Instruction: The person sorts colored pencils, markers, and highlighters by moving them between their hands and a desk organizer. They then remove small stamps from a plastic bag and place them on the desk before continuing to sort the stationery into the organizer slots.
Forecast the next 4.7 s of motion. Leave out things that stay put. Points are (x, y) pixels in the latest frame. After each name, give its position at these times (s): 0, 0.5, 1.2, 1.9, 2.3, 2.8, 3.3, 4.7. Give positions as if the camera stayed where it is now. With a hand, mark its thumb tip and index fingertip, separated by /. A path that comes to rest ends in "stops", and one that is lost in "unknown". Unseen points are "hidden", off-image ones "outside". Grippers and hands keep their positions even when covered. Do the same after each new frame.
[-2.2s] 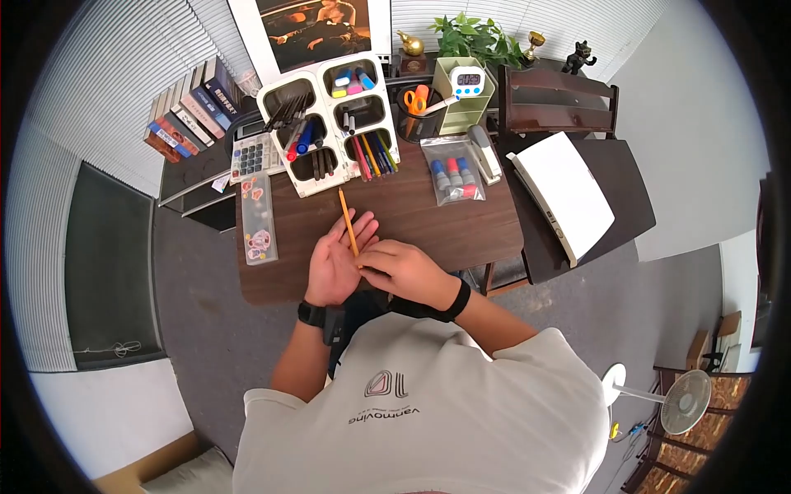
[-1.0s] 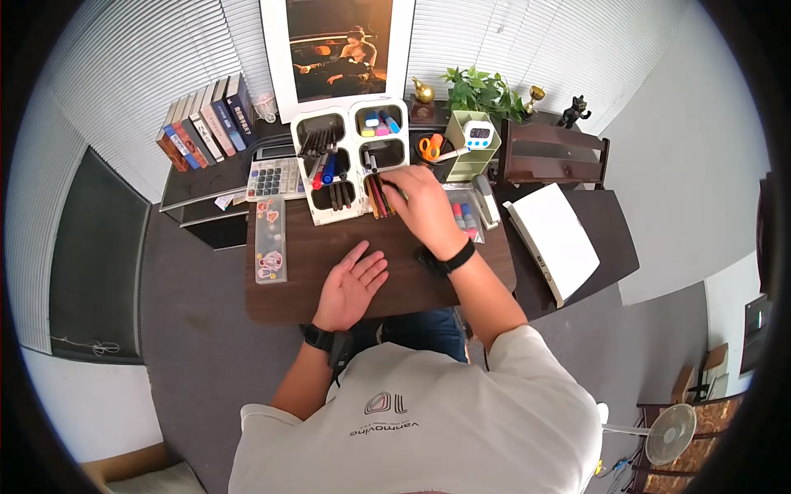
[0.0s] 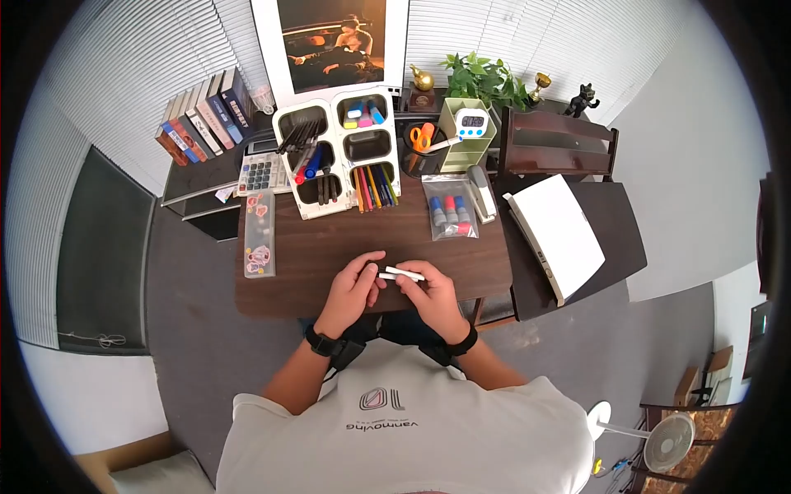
pair of white markers: (399, 274) (391, 275) (406, 278) (367, 149) (360, 147) stops
yellow highlighter: (351, 125) (351, 125) (351, 125) (351, 125) (354, 126) (358, 129) (411, 243) (411, 241)
pink highlighter: (365, 121) (365, 121) (365, 121) (365, 121) (368, 153) (373, 192) (378, 230) (376, 232)
blue highlighter: (377, 116) (377, 116) (377, 116) (377, 116) (376, 118) (374, 121) (390, 223) (391, 235)
blue highlighter: (353, 114) (353, 114) (353, 114) (353, 114) (357, 149) (362, 194) (368, 237) (367, 241)
left hand: (371, 264)/(381, 254) (365, 256)/(375, 264) (397, 248)/(394, 263) (390, 241)/(400, 252) (389, 238)/(400, 248) (380, 237)/(402, 237) (392, 237)/(400, 225) (389, 248)/(389, 231)
right hand: (400, 278)/(400, 265) (402, 281)/(400, 265) (418, 287)/(422, 271) (371, 170)/(369, 153) (362, 134)/(339, 120) (399, 163)/(386, 142) (396, 267)/(404, 245) (406, 254)/(410, 233)

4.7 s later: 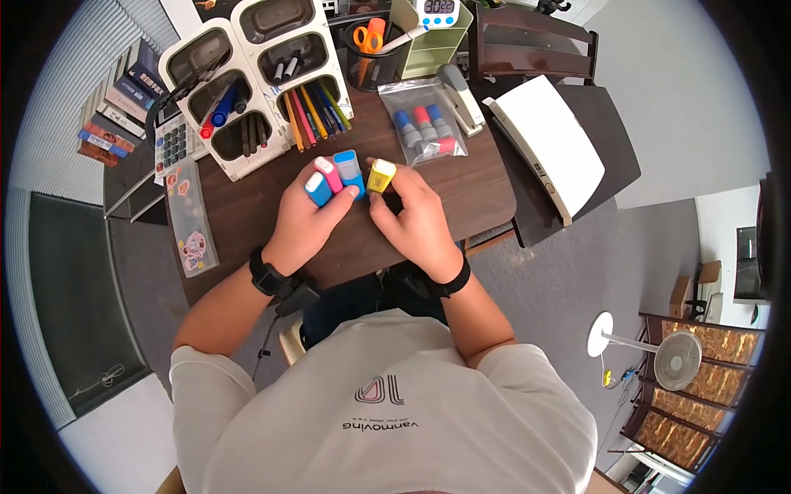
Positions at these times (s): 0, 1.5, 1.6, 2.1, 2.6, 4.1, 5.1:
yellow highlighter: (379, 178) (377, 180) (377, 180) (377, 180) (377, 180) (377, 180) (436, 161)
pink highlighter: (329, 174) (318, 218) (328, 223) (335, 201) (336, 168) (361, 210) (387, 234)
blue highlighter: (350, 174) (346, 209) (370, 218) (470, 223) (404, 182) (398, 184) (457, 174)
blue highlighter: (319, 190) (318, 233) (326, 239) (325, 214) (333, 188) (330, 212) (367, 225)
left hand: (350, 192)/(346, 170) (348, 219)/(339, 199) (357, 227)/(349, 198) (352, 209)/(350, 198) (351, 197)/(344, 174) (333, 217)/(337, 175) (352, 232)/(364, 209)
right hand: (376, 197)/(376, 166) (353, 237)/(360, 208) (358, 238)/(364, 214) (474, 227)/(496, 212) (401, 197)/(406, 176) (386, 210)/(395, 175) (422, 188)/(420, 176)

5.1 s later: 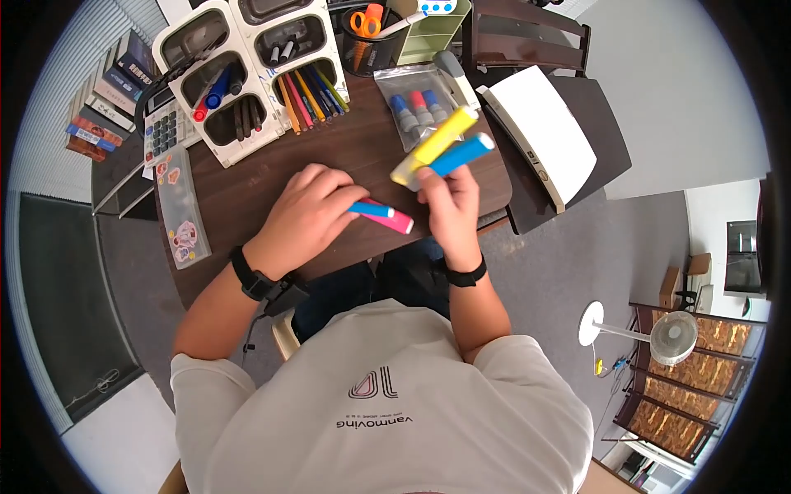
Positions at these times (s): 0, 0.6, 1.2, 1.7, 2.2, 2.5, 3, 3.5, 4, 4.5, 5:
yellow highlighter: (435, 144) (362, 150) (340, 163) (340, 166) (345, 169) (355, 169) (343, 168) (352, 172) (344, 169) (344, 17) (253, 8)
pink highlighter: (387, 217) (340, 156) (325, 162) (324, 167) (327, 169) (337, 172) (323, 153) (334, 175) (340, 182) (334, 33) (255, 18)
blue highlighter: (455, 158) (384, 189) (383, 204) (401, 181) (415, 168) (412, 175) (332, 206) (319, 216) (323, 224) (320, 205) (321, 200)
blue highlighter: (366, 209) (324, 167) (316, 178) (312, 179) (313, 182) (320, 187) (309, 177) (305, 166) (314, 170) (304, 174) (304, 175)
left hand: (349, 217)/(362, 193) (330, 169)/(343, 148) (340, 182)/(348, 158) (331, 174)/(351, 159) (326, 184)/(357, 159) (330, 195)/(362, 160) (331, 179)/(356, 159) (330, 192)/(357, 155) (335, 206)/(355, 150) (336, 180)/(337, 184) (331, 177)/(340, 179)
right hand: (421, 171)/(418, 160) (370, 188)/(377, 178) (360, 198)/(368, 172) (391, 164)/(405, 130) (403, 159)/(400, 140) (391, 184)/(398, 147) (355, 196)/(361, 146) (356, 226)/(359, 196) (359, 227)/(358, 197) (372, 64)/(380, 22) (242, 34)/outside

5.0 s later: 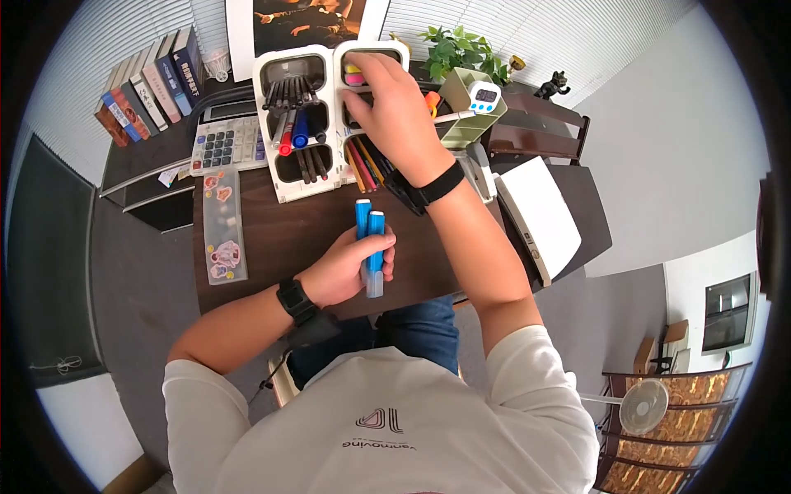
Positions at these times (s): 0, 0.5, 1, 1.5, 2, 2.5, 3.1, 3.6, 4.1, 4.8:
blue highlighter: (376, 252) (385, 247) (387, 240) (398, 249) (444, 181) (380, 75) (374, 67) stops
blue highlighter: (363, 227) (369, 239) (374, 242) (386, 256) (431, 188) (381, 84) (377, 79) stops
left hand: (389, 235)/(392, 237) (381, 228)/(395, 226) (388, 235)/(404, 228) (373, 228)/(378, 197) (347, 218)/(372, 195) (362, 211)/(391, 217) unknown
right hand: (348, 92)/(355, 59) (400, 222)/(406, 203) (388, 286)/(401, 256) (418, 281)/(422, 253) (462, 224)/(474, 197) (372, 92)/(381, 60) (372, 89)/(383, 57) (374, 94)/(389, 57) (417, 159)/(406, 147) (387, 175)/(363, 184)

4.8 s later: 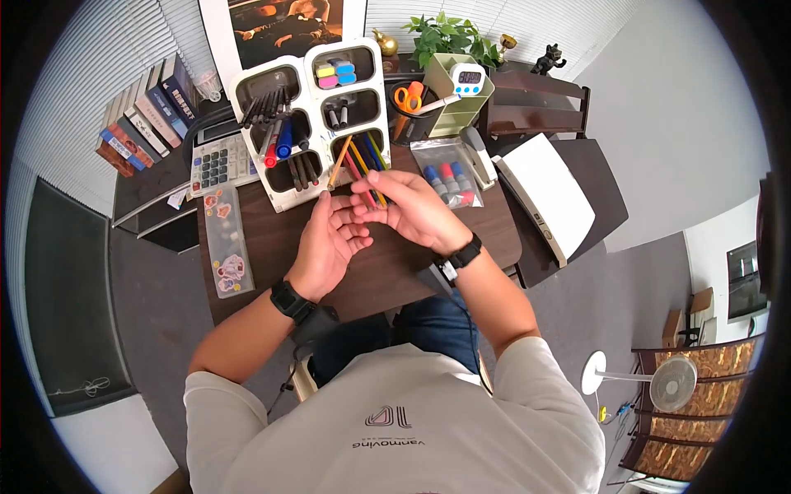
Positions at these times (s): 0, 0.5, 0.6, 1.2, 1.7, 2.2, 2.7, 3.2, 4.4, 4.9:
light orange pencil: (339, 163) (355, 161) (354, 161) (381, 235) (429, 214) hidden hidden hidden hidden hidden
bunch of colored pencils: (367, 170) (361, 161) (360, 161) (387, 223) (440, 210) (411, 215) (324, 210) (349, 216) (377, 202) (408, 227)
blue pencil: hidden hidden hidden (395, 211) (453, 203) (430, 203) (395, 206) (363, 209) (393, 200) (414, 210)
lime green pencil: (377, 152) (372, 146) (371, 145) (401, 207) (464, 203) (444, 204) (323, 191) (354, 216) (383, 201) (425, 229)
left hand: (324, 192)/(352, 202) (330, 199)/(348, 182) (329, 199)/(348, 183) (348, 195)/(375, 198) (401, 258)/(407, 271) (400, 261)/(399, 255) (356, 213)/(355, 221) (376, 228)/(365, 241) (398, 224)/(387, 225) (403, 245)/(400, 225)
right hand: (374, 172)/(352, 184) (364, 165)/(345, 162) (364, 165)/(345, 164) (392, 258)/(381, 260) (416, 253)/(416, 242) (401, 268)/(402, 260) (380, 293)/(376, 282) (409, 249)/(407, 243) (405, 256)/(406, 253) (409, 244)/(416, 227)

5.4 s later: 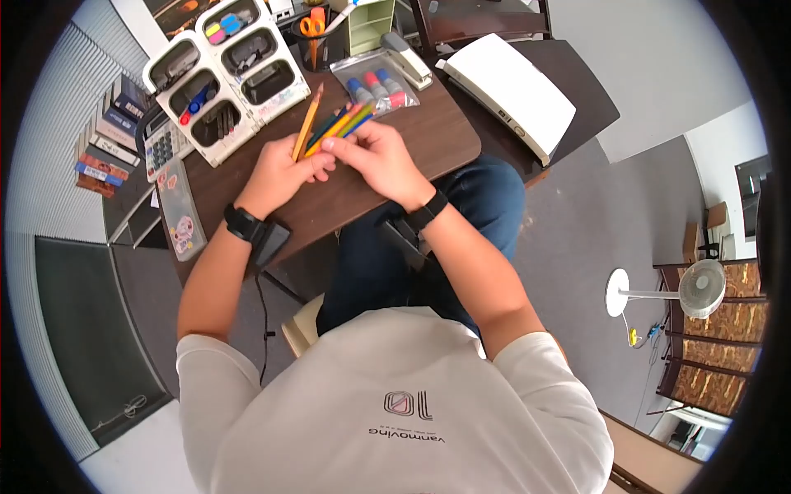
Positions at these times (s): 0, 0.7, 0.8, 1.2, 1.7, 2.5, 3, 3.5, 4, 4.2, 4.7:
light orange pencil: (307, 123) (265, 137) (264, 129) (272, 146) (259, 157) hidden hidden hidden hidden hidden hidden
bunch of colored pencils: (331, 131) (276, 130) (277, 125) (278, 135) (257, 149) (239, 142) (236, 138) (235, 138) (231, 136) (231, 135) (231, 143)
blue pencil: (355, 126) (288, 121) (289, 122) (290, 125) (273, 91) (256, 97) stops
dark brown pencil: hidden hidden hidden (285, 126) (271, 138) (257, 127) (272, 111) (262, 93) stops
lime green pencil: (350, 125) (282, 129) (284, 122) (283, 129) (268, 142) (255, 134) (255, 131) (252, 135) (259, 143) (255, 122) (260, 81)
left hand: (327, 155)/(326, 150) (288, 126)/(298, 132) (286, 126)/(300, 131) (286, 132)/(306, 127) (269, 140)/(289, 140) (252, 134)/(276, 131) (249, 130)/(278, 130) (249, 130)/(270, 136) (244, 130)/(269, 135) (241, 131)/(269, 134) (240, 133)/(263, 129)
right hand: (330, 142)/(328, 146) (324, 152)/(319, 150) (318, 165)/(315, 158) (317, 173)/(318, 148) (303, 113)/(294, 105) (290, 181)/(274, 156) (298, 135)/(290, 113) (280, 111)/(273, 98) (284, 154)/(267, 129) (281, 151)/(269, 132) (282, 109)/(275, 91)

